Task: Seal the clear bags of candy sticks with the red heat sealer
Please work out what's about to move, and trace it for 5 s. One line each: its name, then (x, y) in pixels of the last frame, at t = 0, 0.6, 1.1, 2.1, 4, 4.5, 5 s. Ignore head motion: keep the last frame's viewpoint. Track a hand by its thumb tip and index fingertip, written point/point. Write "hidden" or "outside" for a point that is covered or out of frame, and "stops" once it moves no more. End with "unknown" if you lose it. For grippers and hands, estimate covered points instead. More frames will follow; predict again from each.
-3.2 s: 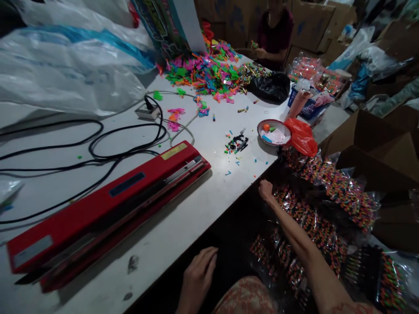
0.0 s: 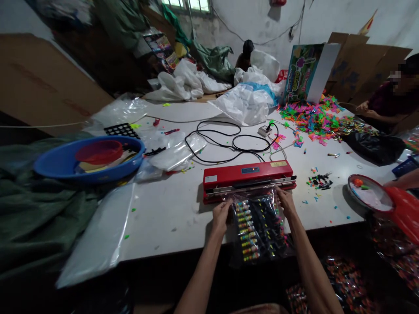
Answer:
clear bag of candy sticks: (259, 227) (259, 228) (260, 229) (258, 224) hidden hidden (140, 225)
clear bag of candy sticks: hidden hidden hidden hidden outside outside (313, 303)
left hand: (232, 200)/(230, 205) (230, 196)/(225, 197) (227, 191)/(229, 192) (235, 184)/(231, 189) unknown
right hand: (275, 189)/(274, 194) (268, 180)/(272, 183) (252, 189)/(259, 192) (250, 189)/(258, 192) outside/(299, 311) unknown

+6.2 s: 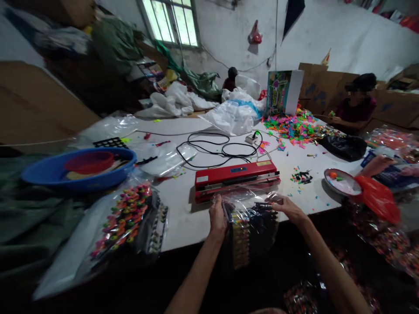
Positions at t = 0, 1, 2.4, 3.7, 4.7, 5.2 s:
clear bag of candy sticks: (250, 229) (254, 224) (253, 217) (164, 207) stops
left hand: (219, 192)/(227, 204) (225, 194)/(225, 200) (229, 162)/(228, 169) unknown

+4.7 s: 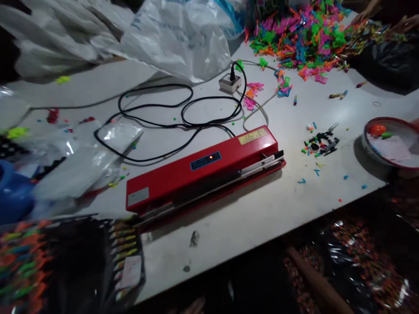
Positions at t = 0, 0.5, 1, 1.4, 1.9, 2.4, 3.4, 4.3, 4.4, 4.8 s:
clear bag of candy sticks: hidden outside (262, 267) (267, 286) (244, 261) (245, 234) (254, 218) (251, 210) (252, 211) (254, 216)

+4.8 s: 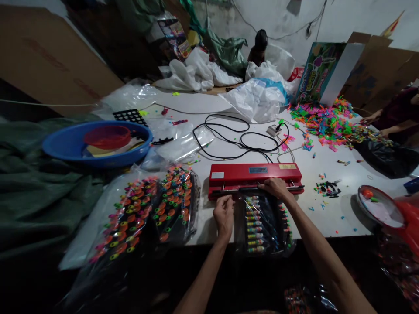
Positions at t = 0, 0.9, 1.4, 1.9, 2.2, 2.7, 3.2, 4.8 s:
clear bag of candy sticks: (265, 224) (266, 220) (241, 231) (177, 201) (180, 205) stops
clear bag of candy sticks: hidden hidden hidden hidden outside outside (306, 311) (270, 232)
left hand: (231, 196)/(232, 194) (240, 288)/(230, 298) (204, 262)/(223, 250) (177, 252)/(192, 249) (233, 263)/(233, 261) (283, 252)/(278, 255) (264, 251)/(259, 256) (234, 192)/(232, 196)
right hand: (258, 185)/(266, 189) (268, 187)/(273, 190) (251, 249)/(254, 229) (157, 237)/(174, 197) (277, 252)/(277, 244) (289, 295)/(287, 283) (278, 271)/(278, 271) (283, 192)/(281, 194)

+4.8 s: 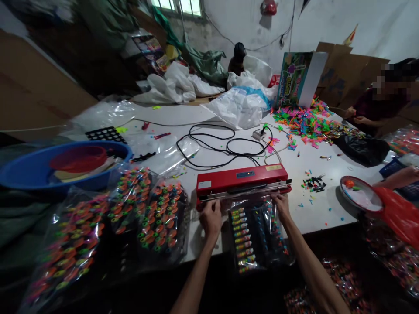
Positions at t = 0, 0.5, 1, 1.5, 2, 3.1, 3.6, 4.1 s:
left hand: (222, 200)/(221, 204) (223, 200)/(227, 207) (228, 201)/(228, 207) (222, 208)/(221, 204) (231, 193)/(224, 195) (231, 168)/(232, 177) unknown
right hand: (272, 193)/(270, 195) (272, 188)/(272, 190) (273, 193)/(274, 197) (276, 186)/(278, 190) (248, 196)/(256, 199) (245, 194)/(254, 195) (245, 193)/(254, 195) (255, 195)/(263, 196)

